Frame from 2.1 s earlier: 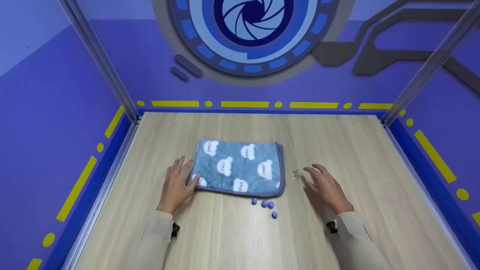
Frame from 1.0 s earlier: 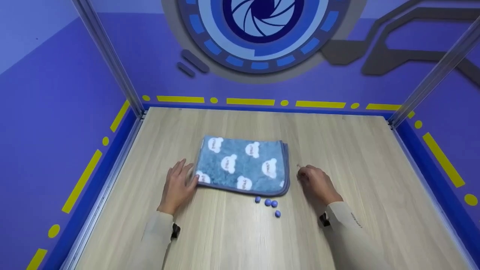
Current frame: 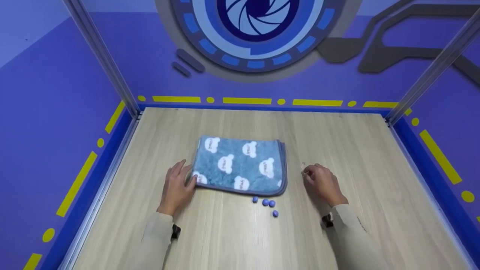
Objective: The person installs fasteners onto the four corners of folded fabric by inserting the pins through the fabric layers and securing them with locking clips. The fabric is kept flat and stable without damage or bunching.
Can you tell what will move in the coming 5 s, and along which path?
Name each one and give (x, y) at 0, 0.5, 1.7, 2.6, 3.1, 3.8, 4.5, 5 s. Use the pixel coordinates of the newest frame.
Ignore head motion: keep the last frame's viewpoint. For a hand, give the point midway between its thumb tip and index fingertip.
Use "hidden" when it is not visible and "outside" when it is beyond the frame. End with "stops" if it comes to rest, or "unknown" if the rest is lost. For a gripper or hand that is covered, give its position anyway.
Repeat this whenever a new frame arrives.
small metal fastener pin: hidden (311, 174) (317, 175) (322, 180) (321, 179) (318, 176) (302, 172) (286, 172)
left hand: (198, 173) (217, 171) (265, 181) (273, 193) (272, 190) (268, 182) (269, 178) (267, 178)
right hand: (307, 177) (314, 178) (320, 179) (325, 184) (324, 183) (321, 181) (305, 176) (287, 174)

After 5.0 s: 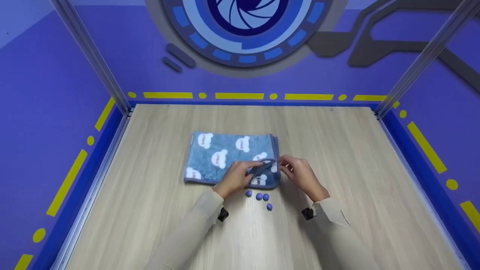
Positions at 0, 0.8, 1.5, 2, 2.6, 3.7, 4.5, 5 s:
purple round locking clip: (248, 194) (248, 194) (248, 194) (248, 194) (248, 194) (249, 193) (249, 188) (243, 167)
left hand: (260, 171) (260, 172) (261, 173) (258, 173) (254, 176) (254, 196) (257, 189) (250, 169)
right hand: (280, 167) (267, 164) (264, 166) (262, 168) (261, 173) stops

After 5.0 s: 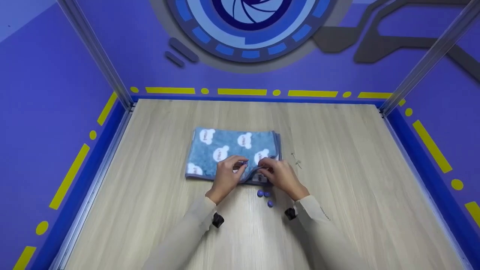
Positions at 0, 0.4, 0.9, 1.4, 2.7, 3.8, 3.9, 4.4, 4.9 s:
left hand: (252, 166) (253, 167) (253, 166) (254, 166) (255, 171) (252, 166) (249, 162) (234, 146) (225, 147)
right hand: (261, 172) (261, 169) (260, 169) (260, 169) (261, 167) (266, 160) (270, 160) (281, 165) (285, 168)

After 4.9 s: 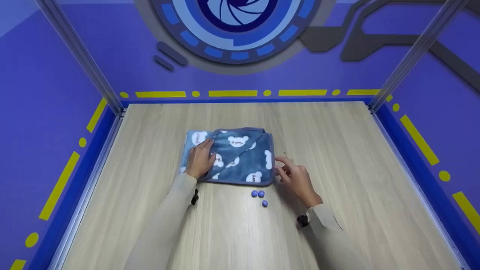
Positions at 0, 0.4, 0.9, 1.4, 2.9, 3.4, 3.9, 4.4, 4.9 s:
small metal fastener pin: hidden hidden hidden hidden (293, 149) (301, 151) stops
left hand: (217, 149) (216, 151) (217, 146) (218, 155) (234, 163) (256, 174) (270, 184) (267, 184) (265, 177)
right hand: (277, 167) (278, 167) (283, 159) (288, 156) (296, 152) (303, 154) stops

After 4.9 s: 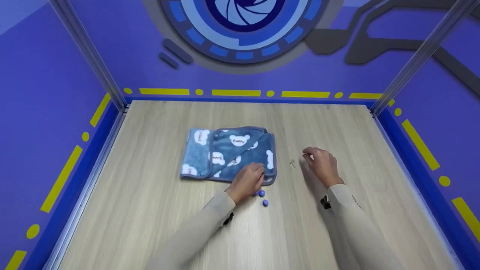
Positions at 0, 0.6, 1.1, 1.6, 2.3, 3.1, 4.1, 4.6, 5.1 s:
small metal fastener pin: (302, 153) (301, 153) (292, 151) (276, 156) hidden hidden hidden hidden hidden
left hand: (266, 176) (264, 172) (263, 168) (262, 167) (262, 168) (259, 167) (258, 176) (262, 195) (261, 194)
right hand: (306, 157) (304, 157) (295, 155) (278, 158) (272, 161) (268, 165) (267, 169) stops

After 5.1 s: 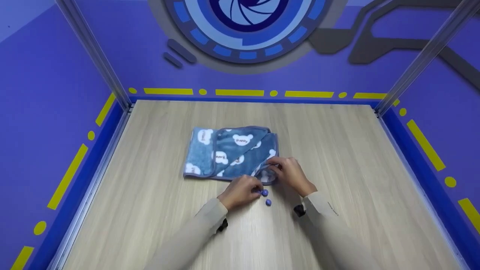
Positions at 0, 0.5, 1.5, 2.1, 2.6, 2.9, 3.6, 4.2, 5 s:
purple round locking clip: (259, 191) (261, 178) (255, 162) (256, 165) (256, 165) (255, 166) (257, 165) (259, 164) (262, 162)
left hand: (264, 194) (266, 180) (261, 165) (259, 167) (260, 168) (260, 168) (261, 168) (263, 167) (262, 173)

